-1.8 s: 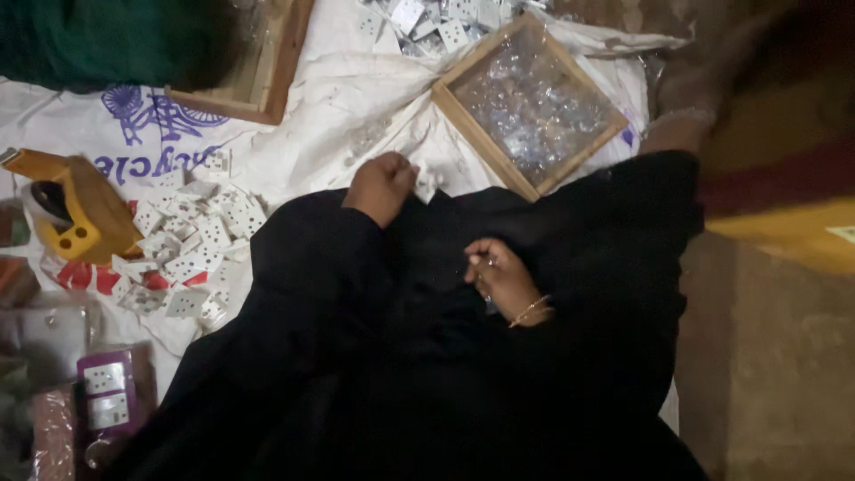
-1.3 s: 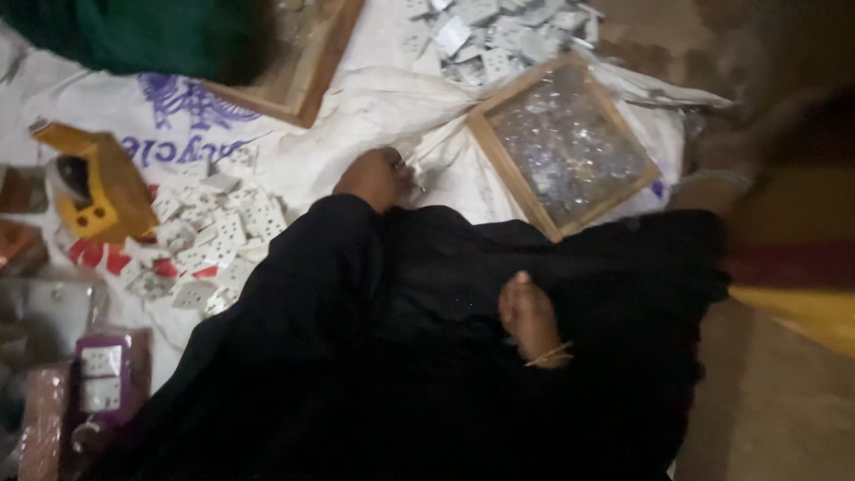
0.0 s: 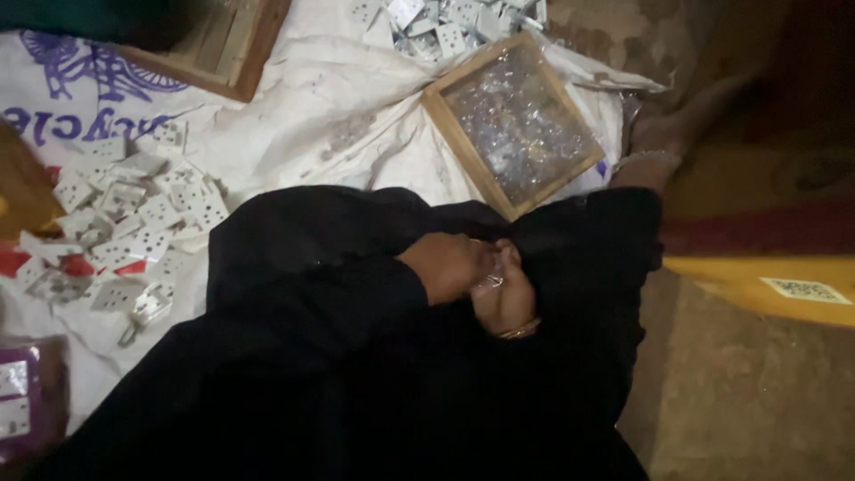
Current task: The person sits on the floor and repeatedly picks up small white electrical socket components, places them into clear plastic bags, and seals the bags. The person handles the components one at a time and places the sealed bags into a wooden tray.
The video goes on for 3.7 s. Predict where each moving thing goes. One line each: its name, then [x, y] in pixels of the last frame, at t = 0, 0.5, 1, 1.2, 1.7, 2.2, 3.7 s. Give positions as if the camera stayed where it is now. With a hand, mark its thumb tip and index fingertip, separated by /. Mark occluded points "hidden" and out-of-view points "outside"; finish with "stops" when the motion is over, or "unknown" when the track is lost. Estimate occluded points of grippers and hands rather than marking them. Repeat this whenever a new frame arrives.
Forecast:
thin screwdriver: hidden hidden [473, 246] [472, 245] [466, 237] [464, 230] hidden
bunch of clear plastic wrappers: [493, 274] [533, 189] hidden hidden hidden hidden hidden
left hand: [475, 279]/[483, 266] [475, 242]/[474, 220] [468, 258]/[465, 249] [470, 258]/[463, 249] [466, 254]/[458, 243] [465, 242]/[454, 233] [327, 177]/[346, 165]
right hand: [511, 251]/[499, 243] [673, 74]/[749, 45] [659, 75]/[763, 34] [660, 72]/[746, 57] [665, 68]/[753, 54] [665, 78]/[752, 61] [653, 97]/[687, 80]

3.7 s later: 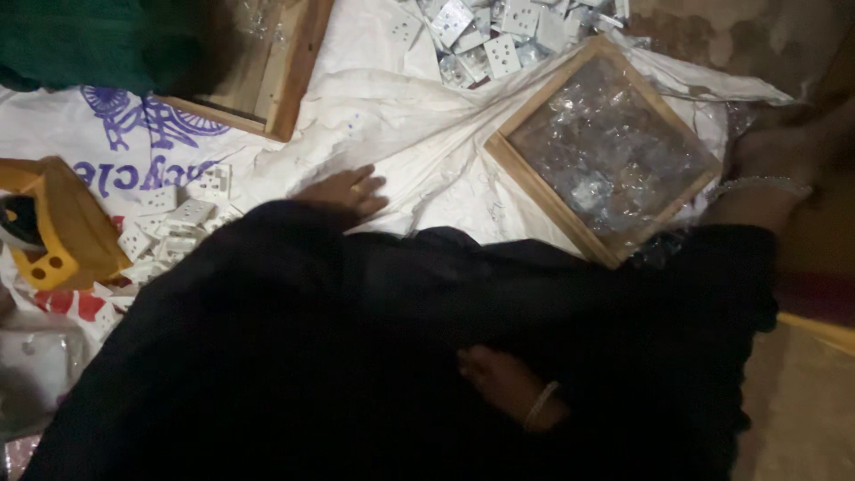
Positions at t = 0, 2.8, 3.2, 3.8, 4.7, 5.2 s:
left hand: [372, 210]/[392, 194] [324, 150]/[313, 125] [369, 359]/[373, 329] [556, 235]/[560, 235] [444, 149]/[468, 160] [455, 155]/[477, 169]
right hand: [780, 105]/[835, 80] [765, 106]/outside unknown

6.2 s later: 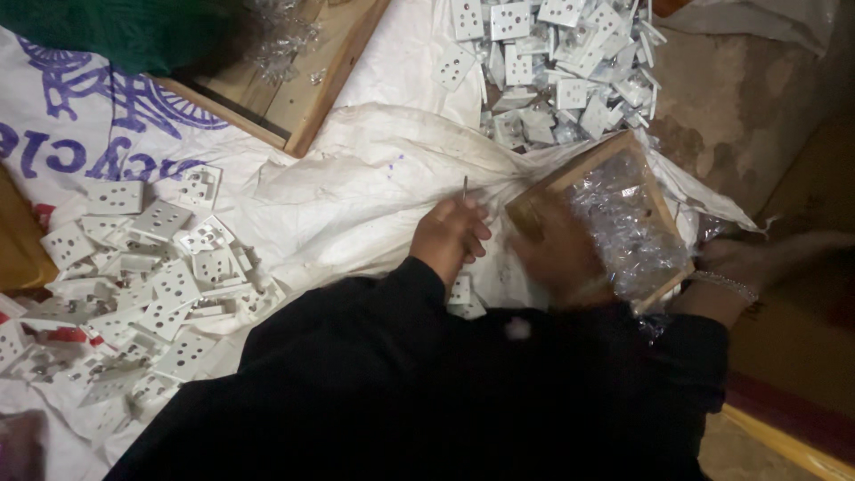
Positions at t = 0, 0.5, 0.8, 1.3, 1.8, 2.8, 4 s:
thin screwdriver: [465, 191] [474, 217] [479, 220] [478, 217] [458, 193] [472, 207] [458, 196]
handful of white sockets: hidden hidden [566, 66] [572, 70] [557, 178] [486, 280] [486, 280]
handful of white sockets: hidden hidden hidden hidden hidden [527, 87] [489, 265]
left hand: [468, 208]/[481, 214] [483, 218]/[494, 232] [492, 225]/[499, 238] [488, 226]/[496, 235] [470, 206]/[479, 214] [482, 219]/[490, 232] [468, 208]/[479, 219]
right hand: [507, 237]/[528, 189] [539, 96]/[594, 47] [538, 98]/[576, 55] [549, 99]/[581, 61] [540, 202]/[531, 185] [517, 112]/[528, 72] [492, 131]/[507, 73]

